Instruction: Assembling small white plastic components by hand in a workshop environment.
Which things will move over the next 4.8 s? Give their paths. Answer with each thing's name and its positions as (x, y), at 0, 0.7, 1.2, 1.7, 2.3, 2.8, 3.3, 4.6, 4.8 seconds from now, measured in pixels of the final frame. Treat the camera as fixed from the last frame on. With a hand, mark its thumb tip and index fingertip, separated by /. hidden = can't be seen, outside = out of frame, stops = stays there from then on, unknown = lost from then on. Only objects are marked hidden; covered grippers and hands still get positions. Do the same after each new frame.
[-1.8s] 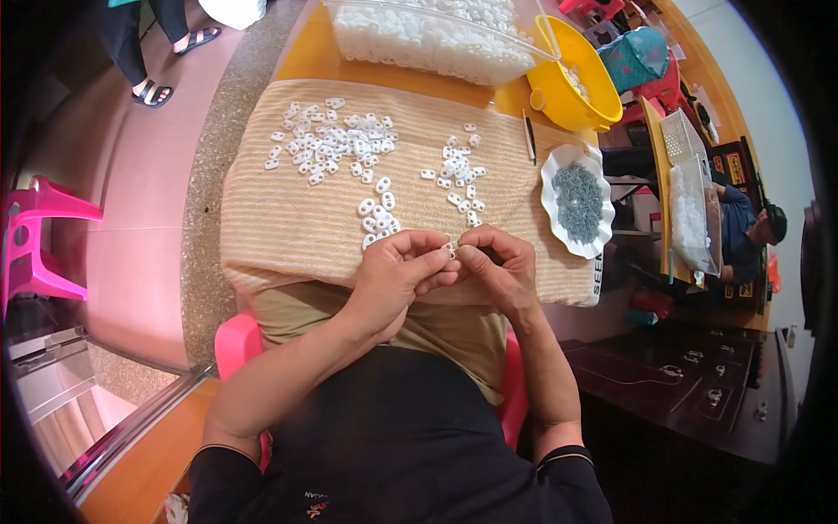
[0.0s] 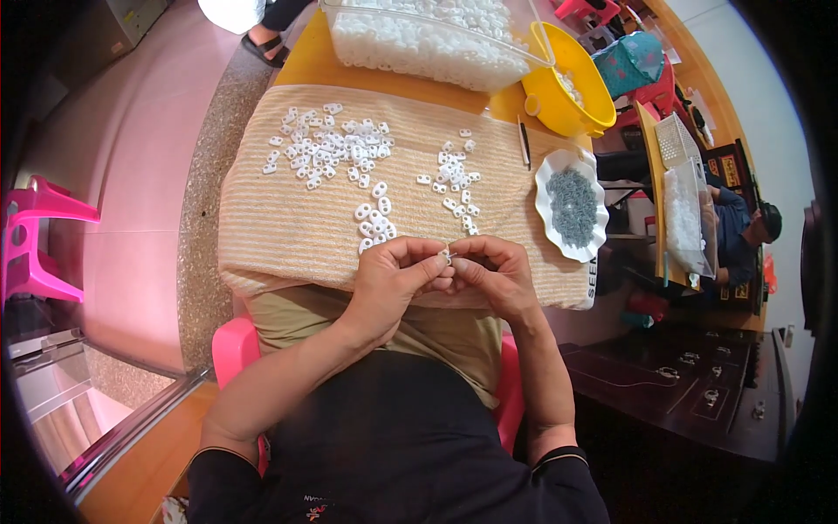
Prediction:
small white plastic insert: (445, 255) (447, 257) (449, 254) (459, 260) (361, 169) (366, 172) (392, 199) (406, 220) (407, 222)
left hand: (442, 257)/(446, 250) (446, 263)/(450, 254) (448, 263)/(453, 250) (448, 263)/(453, 248) (355, 179)/(357, 166) (360, 184)/(361, 168) (387, 204)/(386, 195) (401, 225)/(404, 213) (400, 224)/(404, 215)
right hand: (459, 261)/(451, 250) (458, 262)/(452, 253) (457, 263)/(453, 253) (470, 255)/(470, 244) (398, 206)/(402, 205) (391, 210)/(397, 199) (428, 222)/(425, 204) (434, 231)/(422, 208) (432, 232)/(422, 210)

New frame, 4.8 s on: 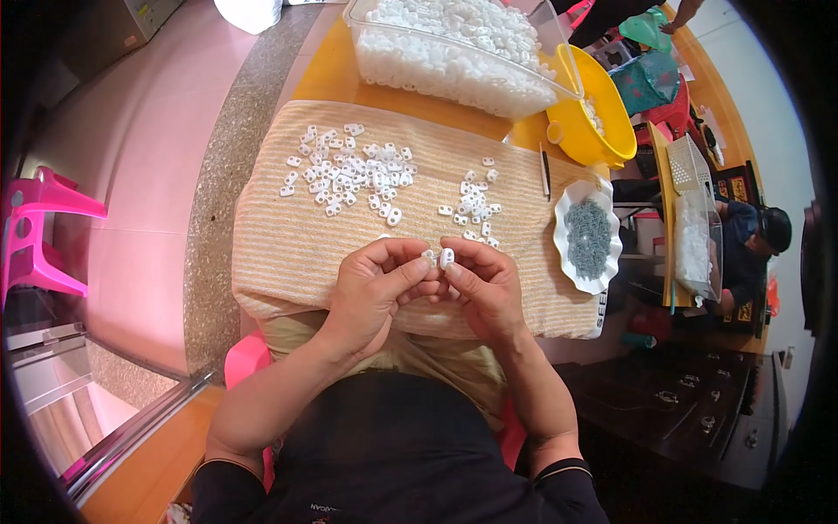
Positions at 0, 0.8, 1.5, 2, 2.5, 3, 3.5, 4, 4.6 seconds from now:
small white plastic insert: (428, 257) (433, 263) (434, 265) (435, 266) (436, 268) (442, 272) hidden hidden hidden
white oval plastic housing: (446, 258) (454, 257) (447, 264) (444, 266) (445, 269) (449, 273) (453, 277) (454, 292) hidden
left hand: (421, 259)/(426, 249) (428, 266)/(432, 254) (430, 267)/(434, 258) (431, 269)/(433, 260) (430, 271)/(434, 262) (431, 274)/(438, 265) (442, 280)/(440, 271) (446, 295)/(437, 291) (444, 286)/(448, 279)
right hand: (452, 267)/(442, 242) (456, 268)/(449, 241) (451, 274)/(444, 246) (446, 277)/(440, 249) (446, 279)/(440, 253) (451, 284)/(444, 259) (453, 286)/(447, 259) (449, 303)/(446, 279) (577, 171)/(573, 170)

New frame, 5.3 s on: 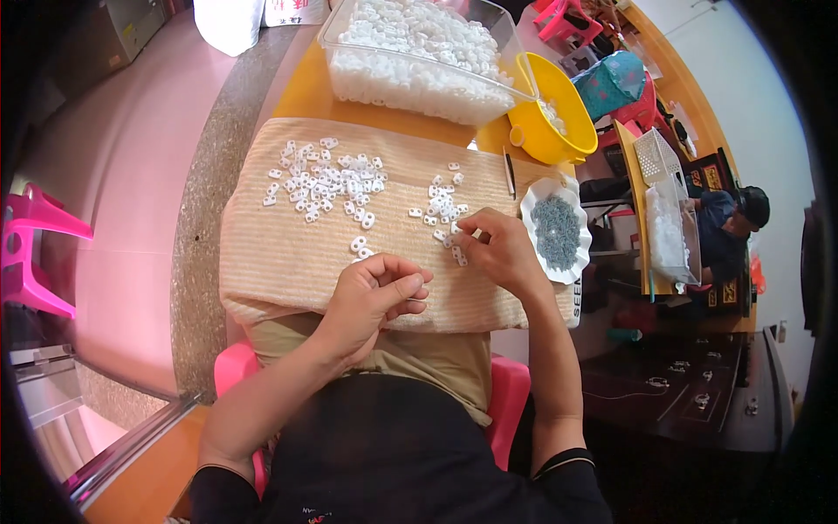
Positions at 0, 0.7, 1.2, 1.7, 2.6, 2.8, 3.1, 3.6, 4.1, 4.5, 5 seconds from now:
small white plastic insert: hidden hidden hidden hidden (455, 252) (455, 252) (455, 252) (455, 252) (458, 263) (460, 273) (463, 286)
left hand: (416, 279)/(418, 271) (407, 268)/(408, 263) (407, 267)/(407, 262) (410, 269)/(409, 264) (411, 272)/(410, 266) (412, 273)/(411, 266) (411, 273)/(411, 267) (422, 281)/(422, 275) (454, 253)/(453, 242) (453, 256)/(457, 250) (458, 289)/(456, 285)
right hand: (461, 239)/(466, 228) (456, 245)/(460, 241) (476, 232)/(478, 235) (470, 251)/(477, 242) (481, 250)/(485, 243) (470, 264)/(472, 256) (457, 271)/(462, 264) (479, 265)/(480, 260) (486, 266)/(486, 262) (485, 268)/(485, 264) (468, 285)/(465, 285)

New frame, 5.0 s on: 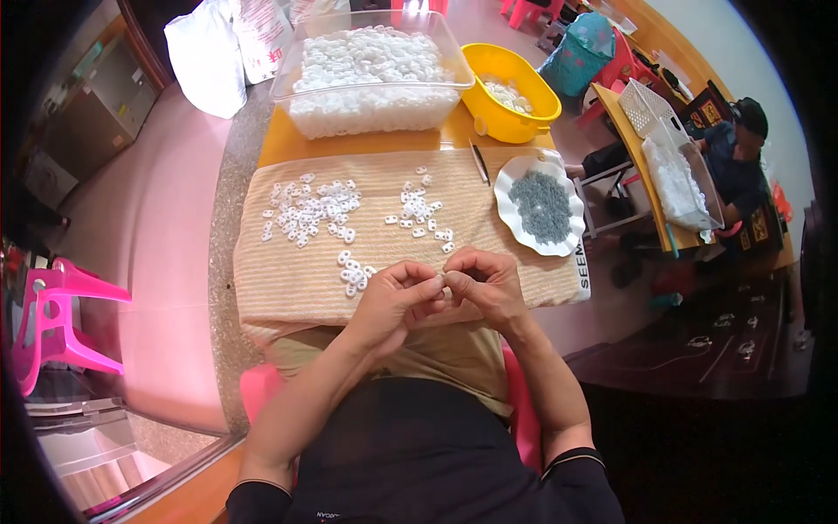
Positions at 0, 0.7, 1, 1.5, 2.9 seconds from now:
small white plastic insert: (441, 276) (432, 284) (432, 285) stops
left hand: (436, 279)/(435, 277) (426, 285)/(426, 280) (424, 287)/(426, 283) (424, 290)/(424, 287) (420, 297)/(428, 289)
right hand: (447, 275)/(446, 276) (438, 286)/(435, 285) (439, 289)/(440, 287) (439, 293)/(437, 291) (435, 294)/(436, 285)

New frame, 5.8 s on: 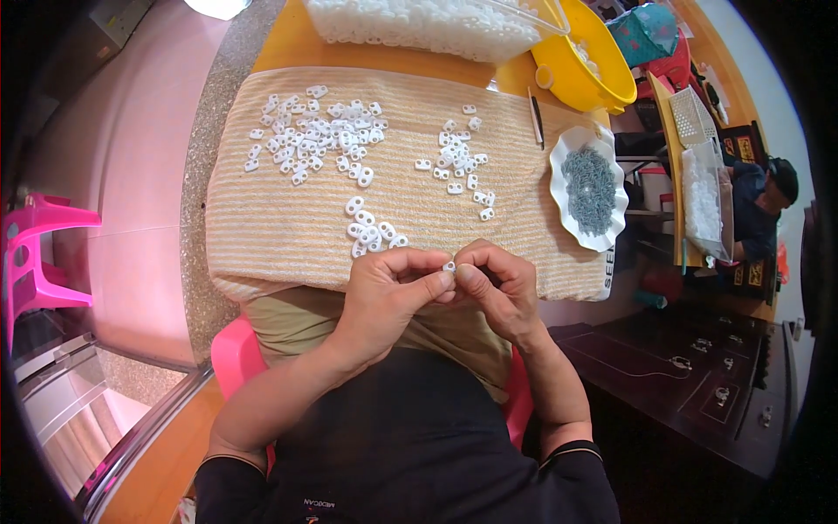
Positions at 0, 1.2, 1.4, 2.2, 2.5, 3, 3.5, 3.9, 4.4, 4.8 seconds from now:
small white plastic insert: (449, 267) (445, 264) (441, 265) (356, 217) (357, 214) (367, 220) (374, 228) (386, 237) (383, 240) (387, 248)
white oval plastic housing: (398, 242) (398, 242) (398, 242) (398, 242) (403, 238) (402, 244) (403, 251) (399, 260) (402, 266) (406, 270)
left hand: (448, 275)/(448, 259) (444, 276)/(447, 261) (440, 275)/(442, 260) (350, 230)/(349, 209) (351, 226)/(351, 207) (363, 233)/(361, 215) (368, 238)/(369, 221) (378, 247)/(379, 230) (376, 250)/(377, 233) (378, 254)/(382, 239)
right hand: (459, 272)/(456, 275) (463, 269)/(456, 268) (459, 274)/(449, 263) (419, 252)/(422, 233) (405, 250)/(412, 233) (408, 252)/(408, 233) (406, 255)/(409, 244) (411, 260)/(410, 255) (405, 280)/(397, 249) (406, 285)/(395, 257)

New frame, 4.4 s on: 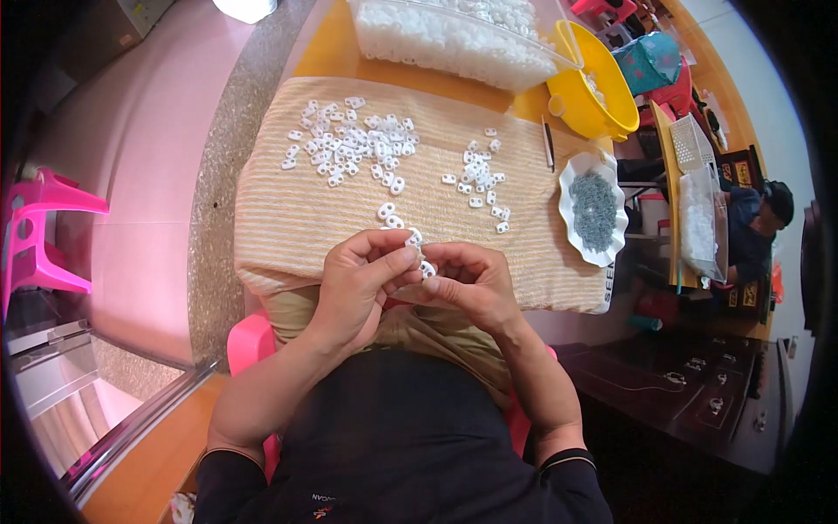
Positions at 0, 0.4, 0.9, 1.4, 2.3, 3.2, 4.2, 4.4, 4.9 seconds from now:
small white plastic insert: (412, 244) (416, 250) (421, 258) (425, 262) (428, 267) (435, 275) hidden hidden hidden
white oval plastic housing: (428, 269) (431, 273) (441, 260) (446, 259) (439, 266) (444, 276) (444, 289) (444, 294) (449, 286)
left hand: (406, 252)/(407, 236) (408, 255)/(411, 242) (413, 264)/(417, 251) (418, 269)/(421, 255) (422, 273)/(426, 259) (429, 280)/(433, 271) (438, 288)/(430, 286) (441, 293)/(431, 291) (434, 285)/(432, 284)
right hand: (430, 282)/(423, 253) (430, 287)/(420, 261) (443, 274)/(437, 246) (443, 276)/(440, 247) (437, 282)/(435, 255) (442, 290)/(438, 263) (436, 308)/(438, 280) (435, 314)/(438, 285) (447, 298)/(450, 271)

